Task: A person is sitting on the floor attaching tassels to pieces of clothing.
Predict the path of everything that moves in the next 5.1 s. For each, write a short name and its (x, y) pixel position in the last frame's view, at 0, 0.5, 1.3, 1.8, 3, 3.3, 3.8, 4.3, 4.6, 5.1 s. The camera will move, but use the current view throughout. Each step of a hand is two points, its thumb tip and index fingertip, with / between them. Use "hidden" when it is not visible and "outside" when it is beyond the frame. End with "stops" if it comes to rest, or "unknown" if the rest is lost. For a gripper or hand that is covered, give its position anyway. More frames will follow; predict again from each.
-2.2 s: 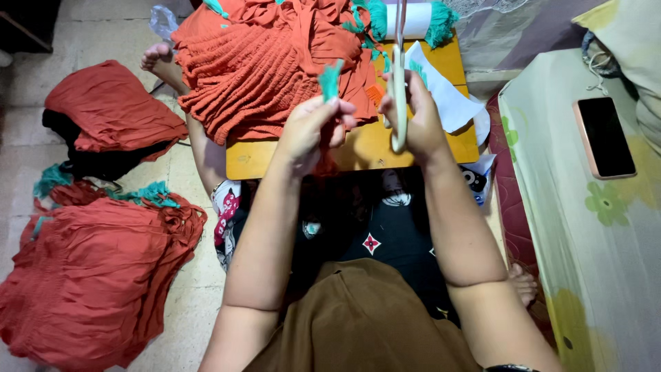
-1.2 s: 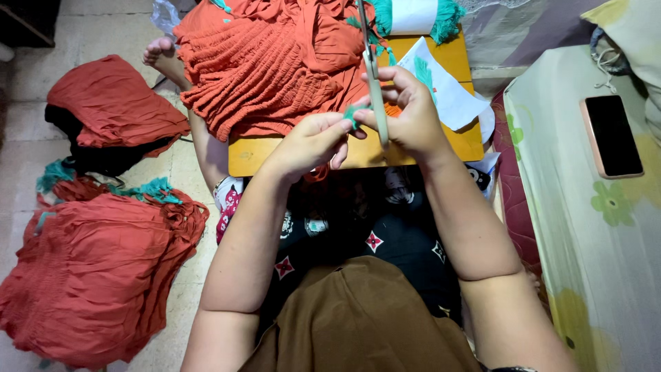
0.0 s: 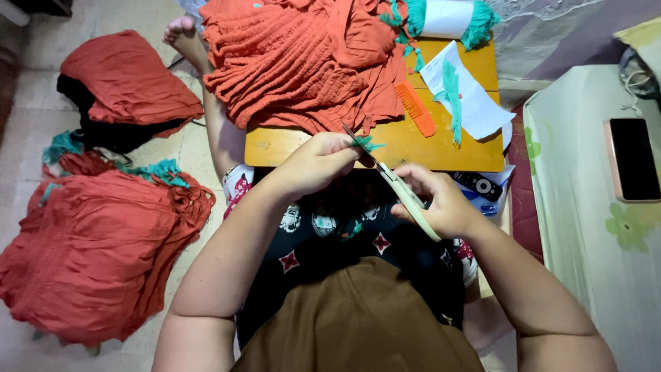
cream-handled scissors: (390, 179) (395, 194) (400, 197) (397, 194) (409, 107) stops
small teal tassel: (365, 144) (364, 155) (361, 171) (355, 150) (321, 55) (348, 91) (308, 79) (312, 75) (314, 84) (317, 100)
orange garment strap: hidden hidden hidden hidden hidden hidden (349, 142) (348, 90) (351, 100) (371, 153)
left hand: (363, 155)/(361, 169) (367, 164)/(371, 178) (365, 175)/(362, 189) (366, 158)/(369, 166) (330, 57)/(343, 57) (383, 129)/(359, 73) (316, 76)/(316, 78) (333, 93)/(334, 93) (319, 91)/(326, 91) (336, 146)/(343, 108)
right hand: (392, 210)/(390, 181) (395, 221)/(395, 199) (401, 226)/(400, 203) (393, 227)/(393, 199) (344, 175)/(339, 146) (366, 84)/(368, 82) (348, 136)/(352, 133) (375, 101)/(360, 91) (375, 110)/(368, 129) (397, 176)/(392, 192)

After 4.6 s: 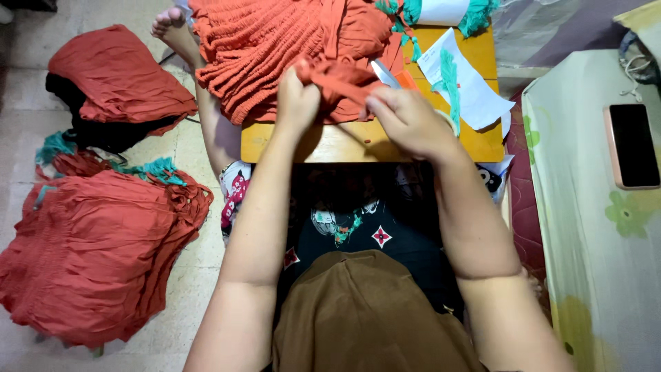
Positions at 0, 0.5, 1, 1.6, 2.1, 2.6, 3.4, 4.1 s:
cream-handled scissors: (390, 81) (390, 81) (390, 81) (390, 81) (390, 81) (390, 81) (390, 81) (404, 98)
small teal tassel: (307, 73) (312, 90) (302, 102) (291, 116) stops
orange garment strap: (346, 90) (368, 143) (394, 129) (444, 119) (497, 129) (494, 127) (502, 137) (378, 116)
left hand: (313, 81)/(320, 81) (332, 138)/(338, 98) (348, 133)/(350, 125) (405, 125)/(417, 111) (485, 125)/(489, 134) (482, 132)/(490, 139) (491, 136)/(496, 139) (372, 118)/(378, 123)
right hand: (370, 99)/(365, 119) (395, 166)/(389, 183) (449, 133)/(442, 128) (490, 118)/(490, 110) (493, 125)/(500, 118) (502, 126)/(519, 103) (509, 139)/(524, 117) (413, 139)/(426, 117)

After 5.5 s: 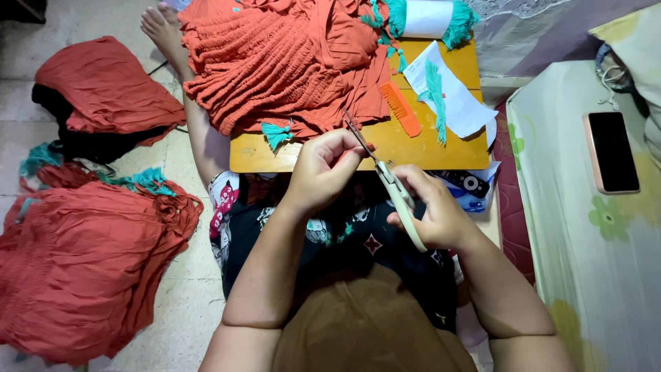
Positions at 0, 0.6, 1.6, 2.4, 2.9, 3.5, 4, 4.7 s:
cream-handled scissors: (386, 177) (394, 180) (414, 138) (390, 113) stops
orange garment strap: (364, 148) (375, 153) (324, 134) (358, 128) (366, 136) hidden hidden (363, 159)
bunch of teal yarn: (437, 98) (437, 98) (437, 98) (434, 86) (416, 90) (400, 104) (365, 103) (368, 96)
left hand: (363, 148)/(371, 153) (370, 153)/(377, 159) (310, 106)/(319, 109) (365, 120)/(363, 103) (362, 105)/(366, 96) (406, 118)/(416, 101) (364, 97)/(381, 103) (362, 105)/(371, 109)
right hand: (383, 219)/(387, 180) (386, 219)/(395, 187) (423, 173)/(427, 143) (441, 108)/(449, 105) (430, 81)/(431, 93) (398, 101)/(404, 103) (439, 100)/(438, 101) (384, 93)/(380, 85)

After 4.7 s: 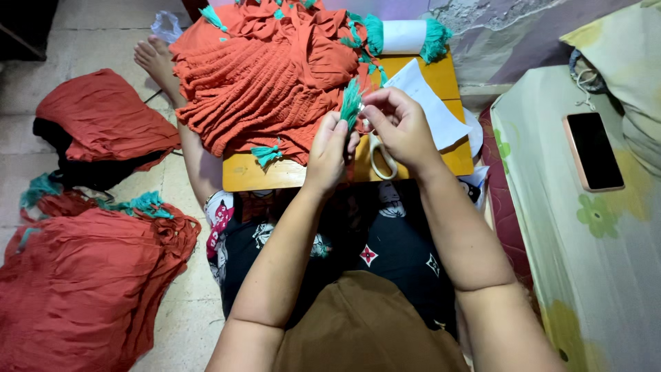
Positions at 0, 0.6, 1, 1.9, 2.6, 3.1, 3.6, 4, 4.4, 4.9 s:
bunch of teal yarn: (349, 112) (337, 114) (338, 116) (325, 114) (308, 114) (327, 120) (334, 121) (339, 117) (337, 117) (331, 118)
thin bunch of teal yarn: hidden hidden hidden (342, 140) (402, 134) (379, 111) stops
left hand: (345, 120)/(354, 124) (338, 123)/(344, 122) (342, 127)/(343, 120) (336, 120)/(339, 118) (319, 121)/(321, 129) (334, 130)/(342, 129) (343, 129)/(357, 126) (346, 135)/(347, 131) (344, 127)/(345, 126) (344, 129)/(344, 124)
right hand: (365, 108)/(361, 101) (360, 109)/(352, 108) (349, 122)/(349, 123) (353, 117)/(353, 121) (411, 102)/(416, 103) (361, 119)/(359, 114) (350, 112)/(353, 102) (351, 123)/(352, 121) (342, 130)/(342, 126) (342, 125)/(343, 121)

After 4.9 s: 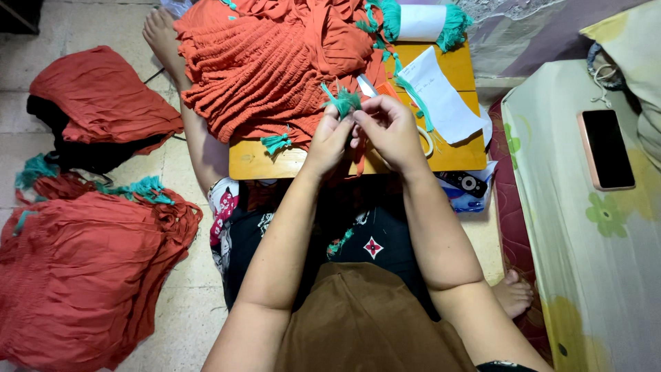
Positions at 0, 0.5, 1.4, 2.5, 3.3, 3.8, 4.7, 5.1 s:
bunch of teal yarn: (344, 105) (324, 108) (315, 105) (392, 98) (377, 84) (368, 105) (361, 106) (353, 109)
thin bunch of teal yarn: hidden (351, 114) (426, 104) (457, 81) stops
left hand: (355, 118)/(356, 112) (332, 109)/(336, 95) (324, 107)/(324, 112) (336, 110)/(341, 103) (380, 106)/(386, 117) (368, 122)/(375, 125) (355, 111)/(371, 125) (332, 101)/(368, 113)
right hand: (354, 113)/(355, 109) (366, 105)/(366, 106) (429, 100)/(425, 99) (396, 109)/(413, 115) (381, 87)/(377, 94) (364, 91)/(350, 102) (363, 104)/(363, 109) (375, 89)/(363, 96)

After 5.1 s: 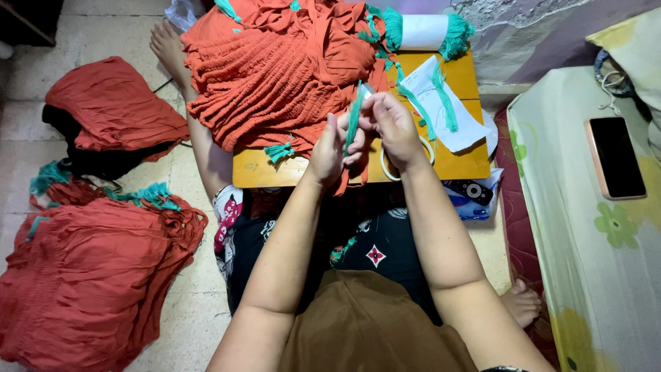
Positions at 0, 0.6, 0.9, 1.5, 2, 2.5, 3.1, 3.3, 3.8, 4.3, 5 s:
bunch of teal yarn: (354, 118) (358, 115) (355, 115) (344, 113) (342, 114) (343, 115) (328, 112) (336, 114) (340, 114) (338, 114) (351, 145)
left hand: (332, 111)/(369, 122) (363, 125)/(375, 129) (358, 121)/(364, 125) (349, 116)/(349, 117) (353, 118)/(352, 119) (354, 119)/(352, 119) (338, 112)/(337, 121) (346, 117)/(344, 118) (351, 119)/(349, 118) (350, 117)/(349, 118) (319, 96)/(372, 98)
right hand: (376, 99)/(364, 105) (360, 117)/(364, 116) (361, 113)/(364, 119) (358, 116)/(360, 119) (362, 113)/(360, 112) (363, 108)/(363, 109) (418, 99)/(419, 103) (387, 109)/(386, 110) (353, 120)/(352, 117) (416, 122)/(419, 125) (359, 104)/(350, 103)

